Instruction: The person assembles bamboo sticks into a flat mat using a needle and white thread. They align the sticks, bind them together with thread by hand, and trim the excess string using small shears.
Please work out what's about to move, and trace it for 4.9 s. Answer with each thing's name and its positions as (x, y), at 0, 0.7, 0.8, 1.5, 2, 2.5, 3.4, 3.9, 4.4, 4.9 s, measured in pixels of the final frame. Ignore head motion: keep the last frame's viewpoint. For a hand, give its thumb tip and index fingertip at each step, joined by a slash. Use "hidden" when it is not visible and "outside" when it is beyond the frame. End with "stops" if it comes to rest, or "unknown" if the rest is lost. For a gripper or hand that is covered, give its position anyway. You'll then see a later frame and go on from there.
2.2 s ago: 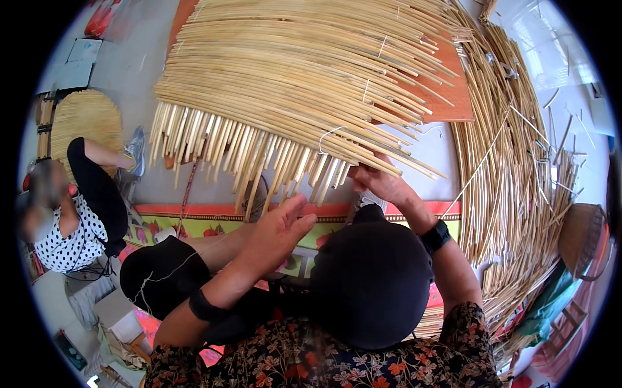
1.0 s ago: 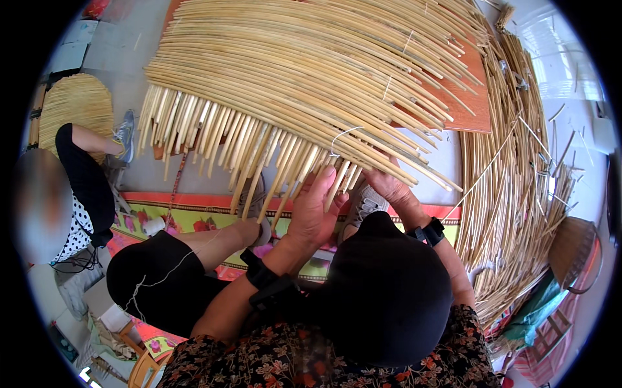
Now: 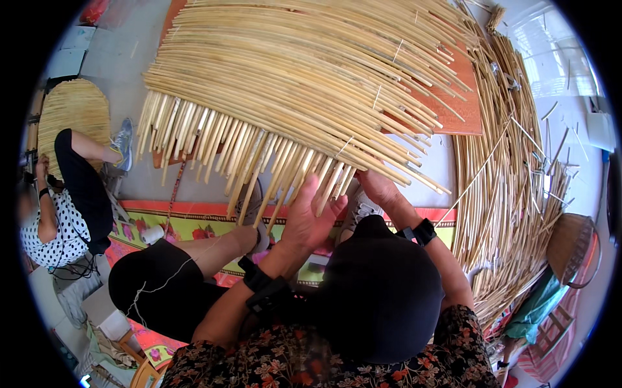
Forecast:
white thread: (343, 147) (336, 146) (336, 148) (334, 149) (333, 150) (335, 151) (397, 204) (389, 194) (396, 201) (413, 184)
left hand: (313, 176)/(329, 170) (338, 117)/(350, 76) (342, 130)/(353, 82) (343, 142)/(359, 99) (341, 145)/(360, 98) (346, 152)/(364, 98) unknown
right hand: (351, 154)/(345, 152) (349, 171)/(344, 169) (351, 172)/(345, 169) (346, 169)/(341, 170) (346, 172)/(342, 170) (336, 182)/(333, 178) (442, 209)/(444, 203) (401, 220)/(403, 213) (408, 215)/(410, 212) (414, 196)/(412, 196)

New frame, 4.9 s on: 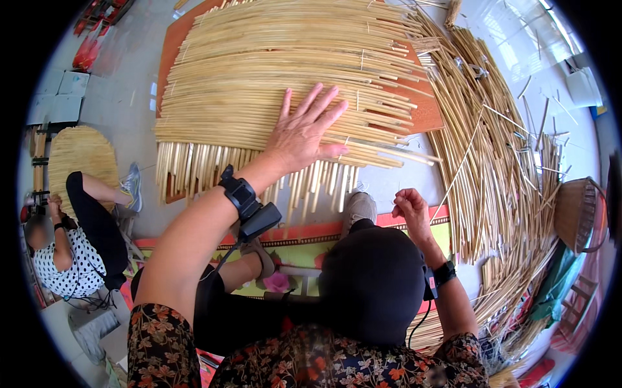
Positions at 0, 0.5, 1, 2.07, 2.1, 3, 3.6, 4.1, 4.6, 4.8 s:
white thread: (394, 186) (404, 136) (350, 114) (409, 169) (411, 173) hidden hidden hidden hidden hidden
left hand: (347, 154)/(345, 104) (357, 139)/(350, 95) (331, 122)/(333, 85) (307, 147)/(303, 98) (308, 148)/(303, 98) (307, 153)/(301, 100) unknown
right hand: (399, 197)/(398, 198) (387, 158)/(384, 158) (360, 107)/(357, 108) (422, 214)/(419, 215) (415, 211)/(412, 213) (345, 167)/(338, 156) unknown

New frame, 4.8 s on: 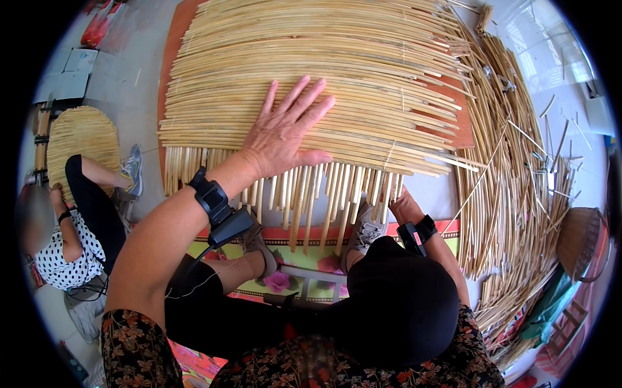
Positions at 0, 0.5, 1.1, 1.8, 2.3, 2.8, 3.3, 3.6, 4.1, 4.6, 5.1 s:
thin metal needle: hidden hidden hidden hidden hidden hidden hidden (425, 207) (414, 194) (358, 157) (347, 158)
right hand: (371, 178)/(361, 166) (369, 179)/(358, 167) (364, 179)/(353, 166) (357, 174)/(348, 159) (356, 178)/(348, 164) (355, 180)/(348, 166) (412, 187)/(388, 172) (418, 207)/(421, 199) (409, 197)/(416, 196) (362, 161)/(366, 152) (352, 155)/(352, 151)

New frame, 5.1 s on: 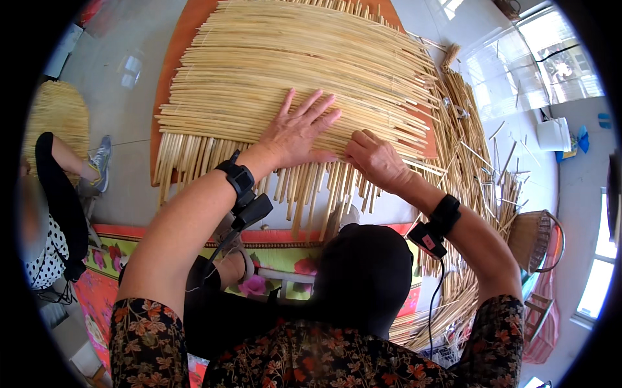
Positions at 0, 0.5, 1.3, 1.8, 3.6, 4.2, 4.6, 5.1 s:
white thread: hidden hidden (355, 141) hidden hidden hidden (373, 86) (369, 90)
right hand: (349, 157)/(349, 154) (353, 160)/(356, 150) (365, 130)/(367, 124) (349, 160)/(351, 156) unknown

